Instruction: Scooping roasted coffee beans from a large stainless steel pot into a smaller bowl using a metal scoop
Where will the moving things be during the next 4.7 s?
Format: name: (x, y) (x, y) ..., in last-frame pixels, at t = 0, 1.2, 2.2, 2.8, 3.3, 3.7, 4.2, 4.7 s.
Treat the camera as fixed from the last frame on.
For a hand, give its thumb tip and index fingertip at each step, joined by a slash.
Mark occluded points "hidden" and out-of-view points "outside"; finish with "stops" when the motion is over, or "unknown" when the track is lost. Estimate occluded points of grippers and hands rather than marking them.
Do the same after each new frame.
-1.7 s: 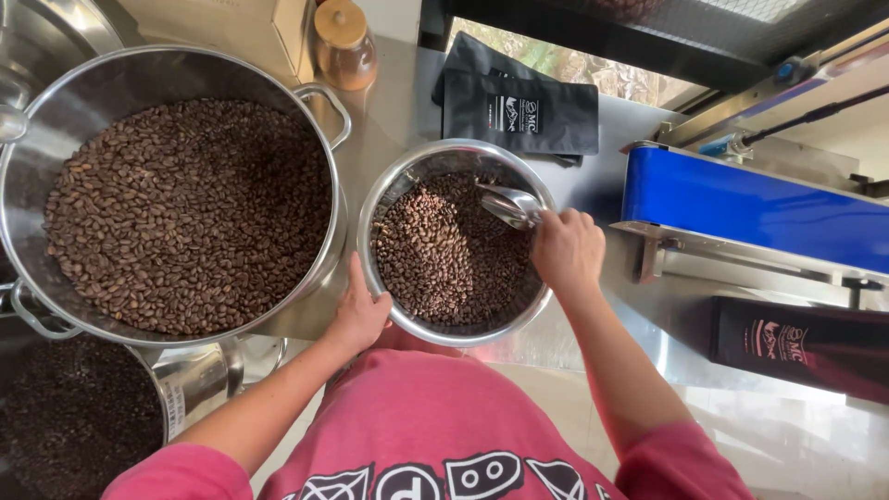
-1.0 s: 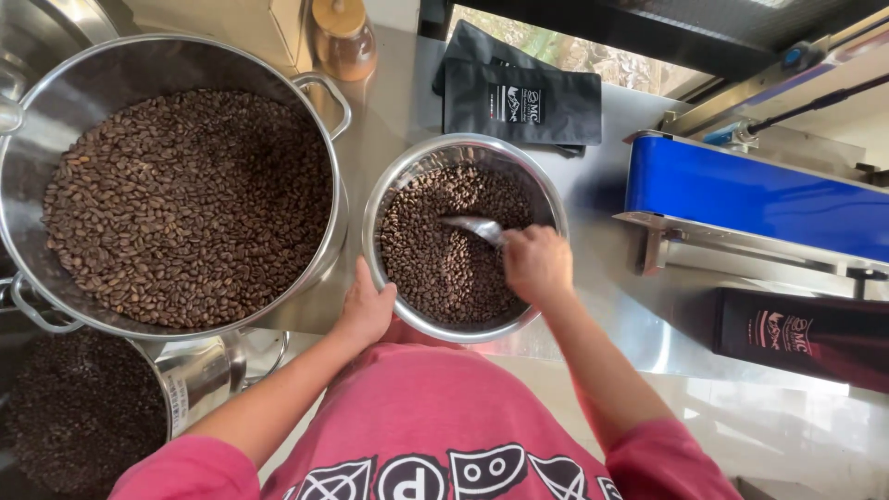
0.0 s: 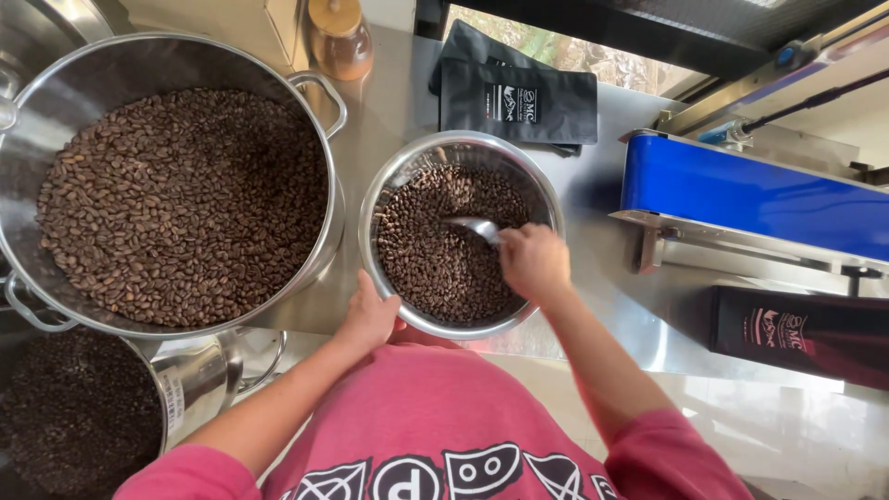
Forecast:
metal scoop: (478, 228) (466, 251) (466, 251) (480, 248) (487, 241) (470, 218) (466, 239) (469, 209)
left hand: (406, 301)/(367, 273) (384, 265)/(360, 232) (387, 271)/(361, 240) (383, 268)/(356, 232) (377, 262)/(351, 230) (381, 244)/(360, 211) (394, 274)/(365, 256) (379, 240)/(361, 212)
right hand: (504, 249)/(505, 243) (503, 266)/(496, 259) (500, 268)/(498, 260) (522, 257)/(525, 258) (526, 263)/(523, 254) (504, 230)/(495, 224) (497, 258)/(495, 251) (496, 225)/(492, 219)

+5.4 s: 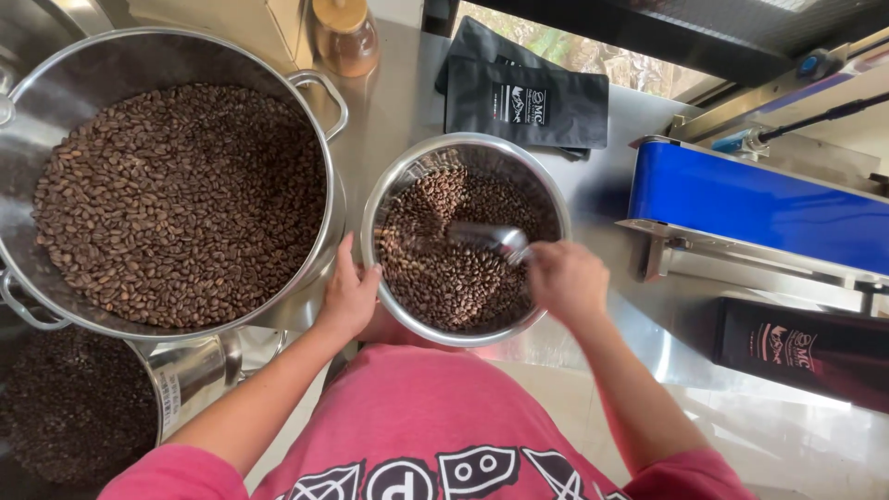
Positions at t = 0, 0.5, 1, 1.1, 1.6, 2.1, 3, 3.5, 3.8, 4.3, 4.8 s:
metal scoop: (493, 239) (480, 247) (477, 255) (514, 221) (487, 259) (495, 236) (460, 252) (462, 214) (498, 242) (520, 202) (496, 244)
left hand: (378, 267)/(351, 235) (378, 264)/(352, 228) (365, 268)/(345, 232) (370, 279)/(342, 241) (386, 288)/(356, 250) (376, 271)/(350, 235) (384, 275)/(356, 240) (376, 264)/(355, 211) (390, 290)/(359, 236) (384, 283)/(356, 247) (387, 284)/(353, 246)
right hand: (534, 264)/(533, 254) (520, 255)/(524, 248) (516, 281)/(514, 268) (553, 249)/(555, 243) (530, 272)/(533, 271) (536, 258)/(536, 248) (493, 271)/(492, 263) (498, 231)/(491, 224) (537, 258)/(540, 257) (553, 228)/(559, 221) (530, 246)/(534, 246)

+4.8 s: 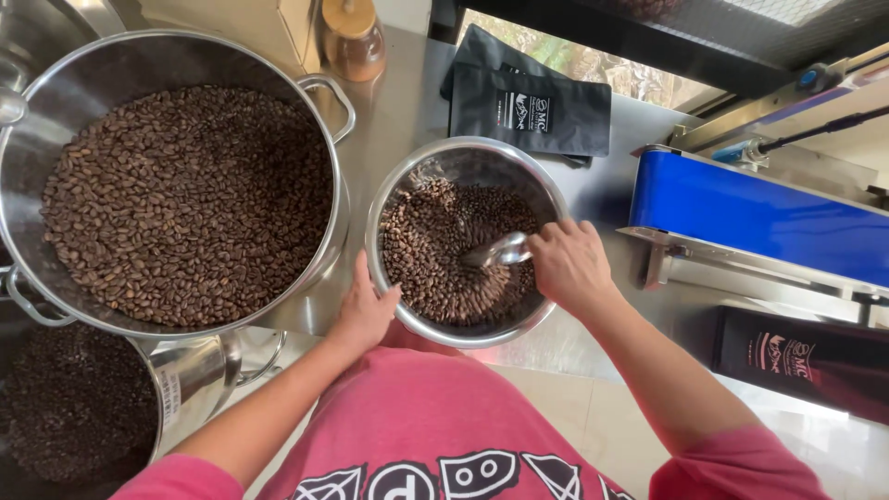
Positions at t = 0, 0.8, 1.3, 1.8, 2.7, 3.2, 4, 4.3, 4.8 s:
metal scoop: (501, 251) (467, 223) (463, 243) (468, 218) (512, 205) (517, 240) (477, 230) (508, 234) (522, 209)
left hand: (394, 288)/(360, 249) (383, 261)/(366, 226) (389, 284)/(363, 243) (389, 273)/(367, 229) (393, 283)/(368, 239) (398, 295)/(367, 245) (387, 258)/(367, 225) (404, 304)/(371, 265) (385, 269)/(366, 230)
right hand: (536, 254)/(539, 254) (495, 235)/(494, 228) (493, 265)/(490, 257) (500, 230)/(496, 224) (538, 226)/(539, 224) (551, 253)/(554, 251) (509, 235)/(508, 232) (541, 248)/(540, 246) (548, 232)/(550, 227)

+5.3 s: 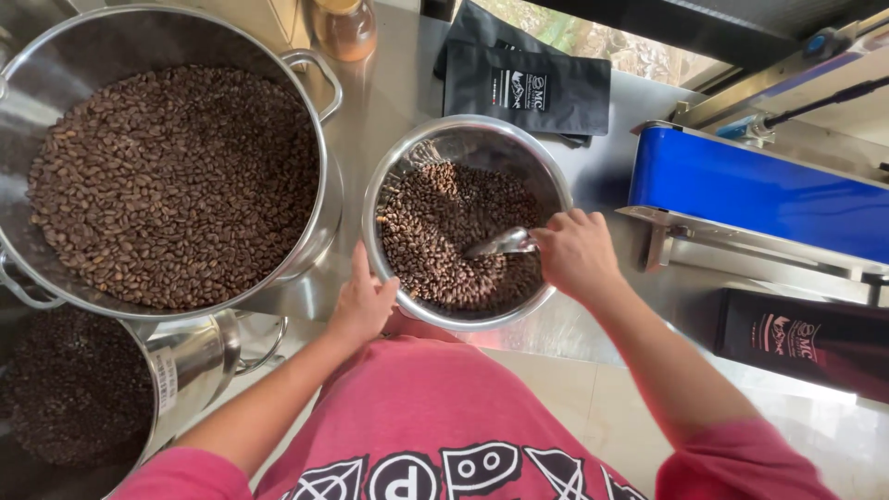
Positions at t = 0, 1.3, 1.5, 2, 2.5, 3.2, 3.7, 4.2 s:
metal scoop: (506, 243) (489, 241) (536, 188) (523, 187) (527, 195) (470, 230) (460, 227) (472, 220)
left hand: (393, 281)/(363, 236) (393, 269)/(364, 247) (392, 229)/(362, 224) (380, 245)/(367, 246) (388, 215)/(374, 214) (396, 239)/(384, 246) (401, 263)/(398, 275) (392, 249)/(386, 256)
right hand: (541, 244)/(540, 248) (525, 254)/(523, 247) (574, 218)/(573, 212) (560, 215)/(560, 211) (560, 223)/(559, 218) (500, 254)/(495, 246) (495, 251)/(489, 248) (497, 247)/(494, 241)

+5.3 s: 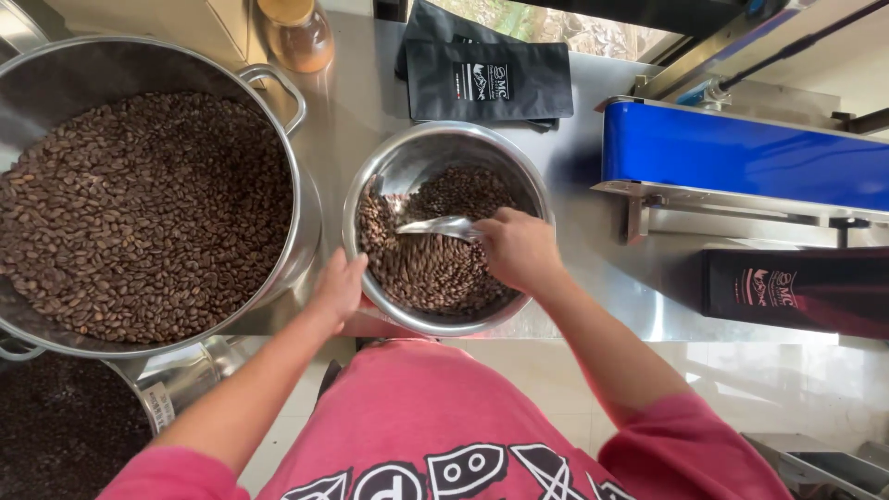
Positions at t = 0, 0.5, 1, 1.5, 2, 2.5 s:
metal scoop: (444, 226) (461, 233) (454, 222) (475, 213) (509, 218) (467, 240)
left hand: (372, 254)/(360, 261) (397, 293)/(386, 295) (363, 235)/(352, 244) (386, 267)/(378, 270) (383, 259)/(376, 267) (383, 261)/(380, 263)
right hand: (484, 239)/(479, 233) (502, 252)/(498, 245) (496, 221)/(490, 224) (514, 230)/(516, 229) (536, 242)/(531, 239) (506, 261)/(505, 253)

